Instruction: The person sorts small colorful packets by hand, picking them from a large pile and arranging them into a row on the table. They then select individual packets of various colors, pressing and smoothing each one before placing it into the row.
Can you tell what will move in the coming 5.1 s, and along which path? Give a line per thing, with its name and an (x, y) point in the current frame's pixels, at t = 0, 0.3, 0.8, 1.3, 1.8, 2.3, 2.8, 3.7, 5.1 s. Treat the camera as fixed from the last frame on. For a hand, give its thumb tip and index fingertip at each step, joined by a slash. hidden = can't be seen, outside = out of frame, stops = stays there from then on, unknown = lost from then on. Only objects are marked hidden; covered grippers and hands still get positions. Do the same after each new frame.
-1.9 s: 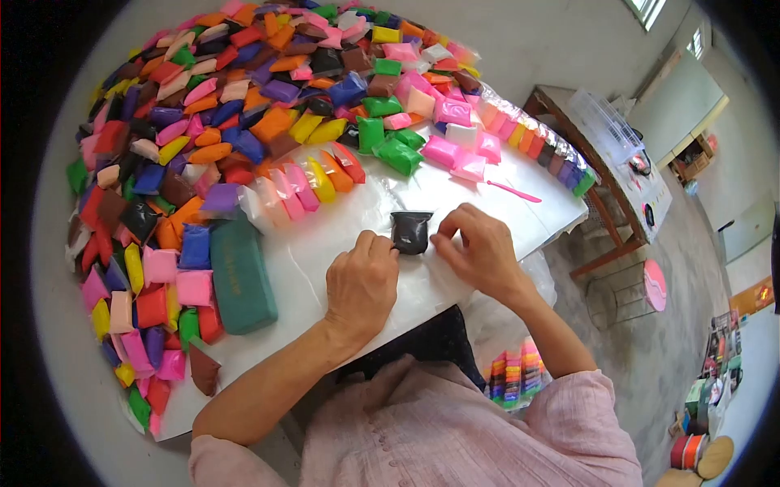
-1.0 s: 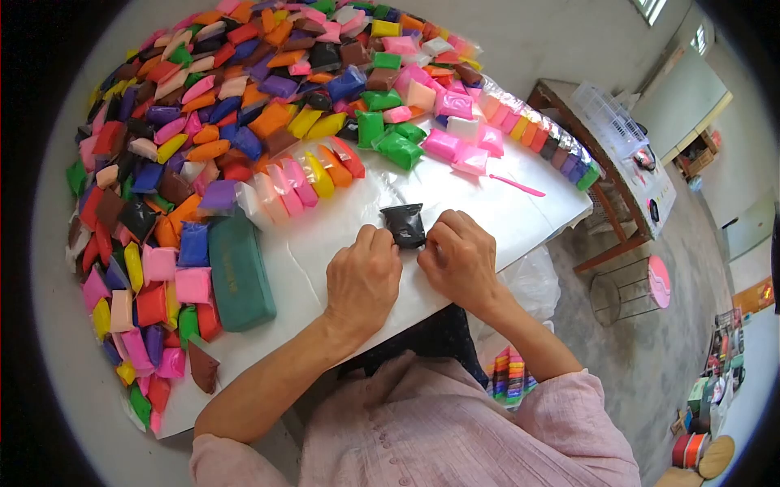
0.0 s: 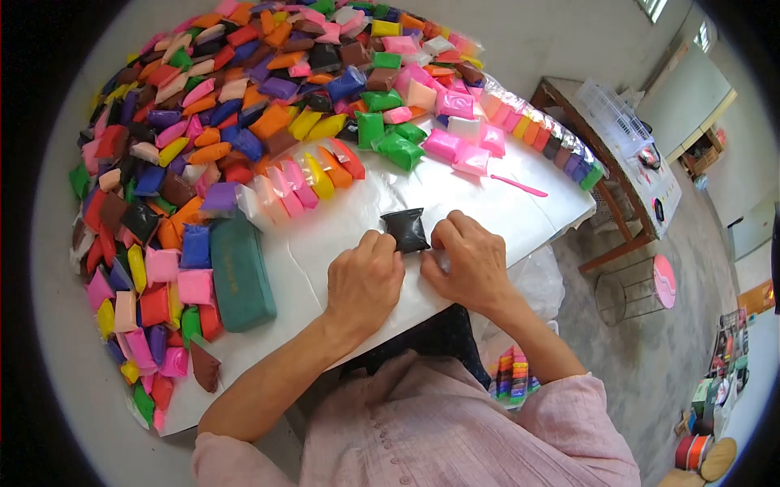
black clay packet: (406, 230) (406, 230) (409, 234) (396, 208) (385, 191) (395, 131) (373, 138) (366, 146) (371, 159)
left hand: (397, 256)/(388, 255) (397, 256)/(388, 256) (404, 262)/(393, 261) (412, 267)/(398, 266) (409, 265)/(398, 265) (408, 268)/(398, 267) stops
right hand: (430, 255)/(442, 245) (423, 254)/(435, 247) (433, 247)/(451, 241) (400, 217)/(412, 184) (382, 214)/(403, 189) (392, 141)/(393, 114) (372, 144)/(366, 117) (373, 167)/(364, 128) (399, 190)/(410, 183)

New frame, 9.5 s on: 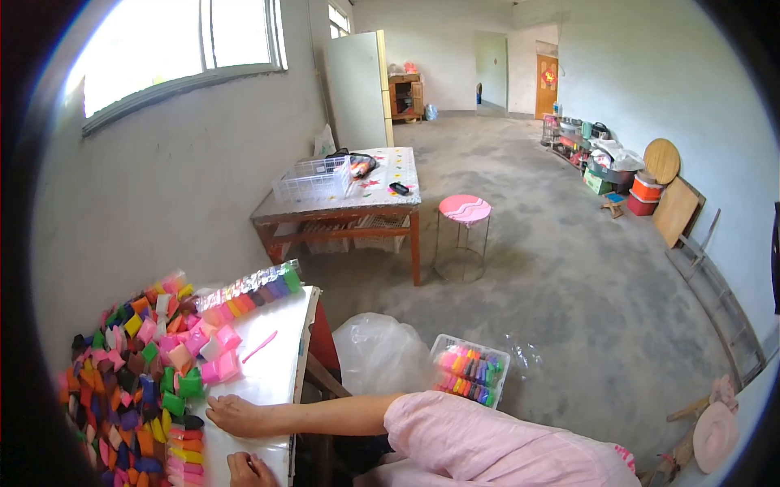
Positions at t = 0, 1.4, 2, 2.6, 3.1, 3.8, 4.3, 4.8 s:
left hand: (254, 457)/(250, 458) (254, 457)/(249, 458) (254, 458)/(251, 459) (253, 460)/(251, 462) (269, 466)/(262, 461) (260, 460)/(253, 459) stops
right hand: (224, 421)/(221, 415) (224, 420)/(221, 414) (223, 421)/(220, 414) (227, 417)/(223, 413) (222, 421)/(220, 413) (205, 426)/(188, 412) (191, 401)/(179, 392) (156, 376)/(148, 365)

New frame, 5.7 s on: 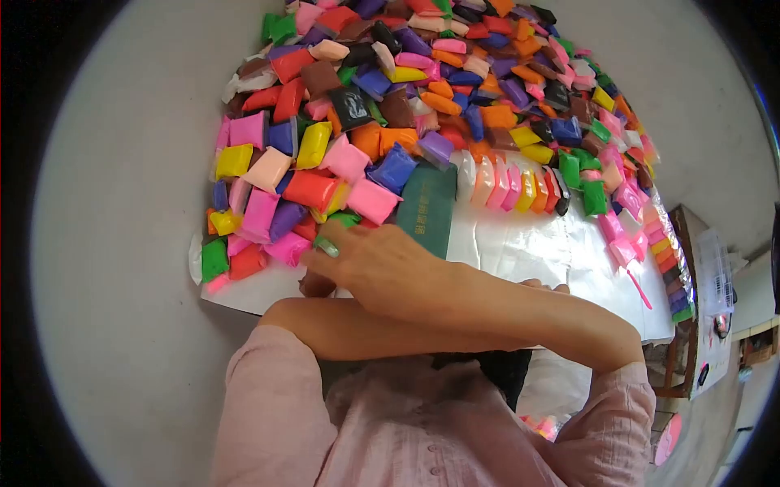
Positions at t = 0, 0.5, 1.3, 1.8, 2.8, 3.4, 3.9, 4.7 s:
green clay packet: (594, 197) (594, 197) (594, 197) (594, 197) (597, 257) (591, 268) (598, 271) (611, 277)
brown clay packet: (317, 284) (318, 262) (367, 149) (379, 142) stops
left hand: (547, 325)/(563, 308) (541, 323)/(559, 306) (552, 319)/(564, 310) (557, 338)/(562, 322) (572, 283)/(570, 259) (563, 282)/(571, 257) (560, 280)/(559, 270) (561, 282)/(559, 277)
right hand: (333, 283)/(326, 268) (342, 272)/(330, 262) (392, 149)/(373, 132) (540, 183)/(539, 163) (603, 260)/(591, 241) (582, 273)/(586, 253) (586, 274)/(600, 251) (577, 294)/(587, 291)

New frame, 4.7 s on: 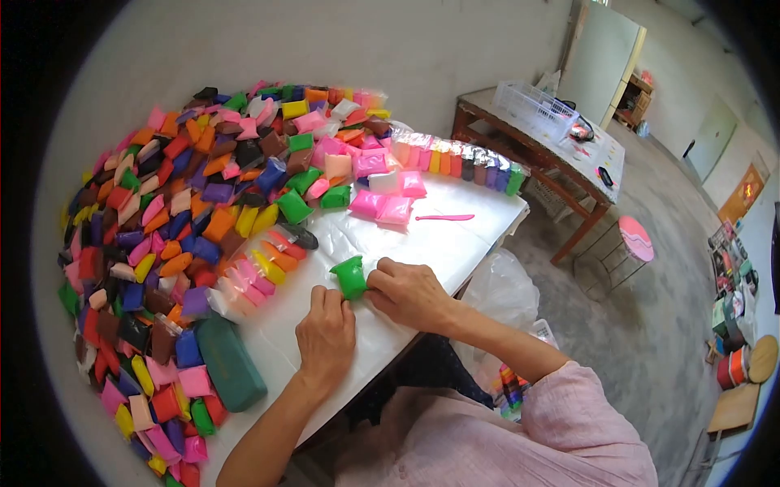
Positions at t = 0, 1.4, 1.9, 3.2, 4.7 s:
green clay packet: (350, 278) (399, 263) stops
green clay packet: (294, 206) (294, 206) (295, 210) (246, 181) (246, 181)
brown clay packet: (299, 161) (299, 161) (299, 161) (325, 260) (349, 292)
left hand: (347, 305)/(340, 304) (355, 313)/(350, 310) (354, 316)/(350, 313) (331, 291)/(311, 282) (338, 309)/(336, 308)
right hand: (370, 297)/(376, 286) (317, 249)/(304, 224) (309, 216)/(274, 204) (347, 268)/(341, 256) (360, 311)/(359, 285)

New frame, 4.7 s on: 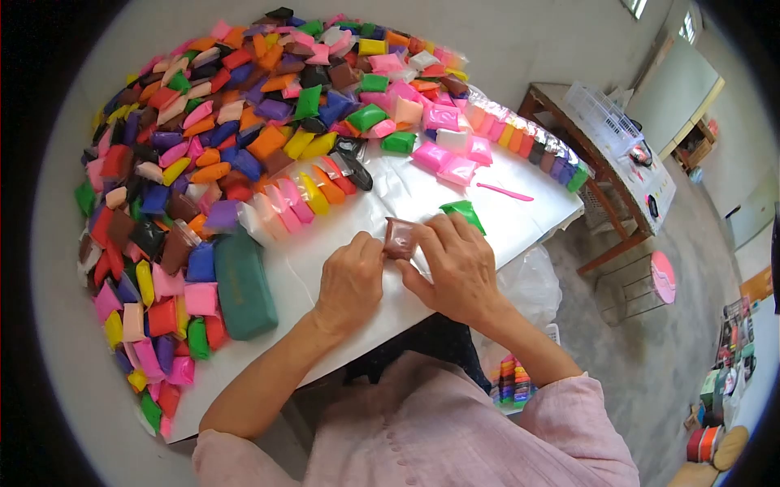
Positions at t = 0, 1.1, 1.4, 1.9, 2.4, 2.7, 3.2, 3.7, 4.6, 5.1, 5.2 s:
brown clay packet: (400, 239) (401, 240) (399, 239) (405, 221) (375, 148) (369, 158) (368, 161) (370, 167) stops
left hand: (380, 254)/(378, 253) (381, 258)/(380, 256) (377, 264)/(376, 264) (384, 265)/(387, 259) (397, 275)/(397, 268) (398, 277)/(397, 277) (403, 276)/(400, 278) (399, 279)/(400, 267) (415, 278)/(411, 268) stops
right hand: (406, 261)/(413, 234) (409, 267)/(421, 258) (414, 260)/(424, 257) (392, 239)/(405, 226) (378, 165)/(374, 148) (378, 175)/(362, 155) (377, 181)/(371, 156) (457, 241)/(470, 210) (403, 135)/(407, 125) (332, 104)/(344, 99) (332, 105)/(345, 99)

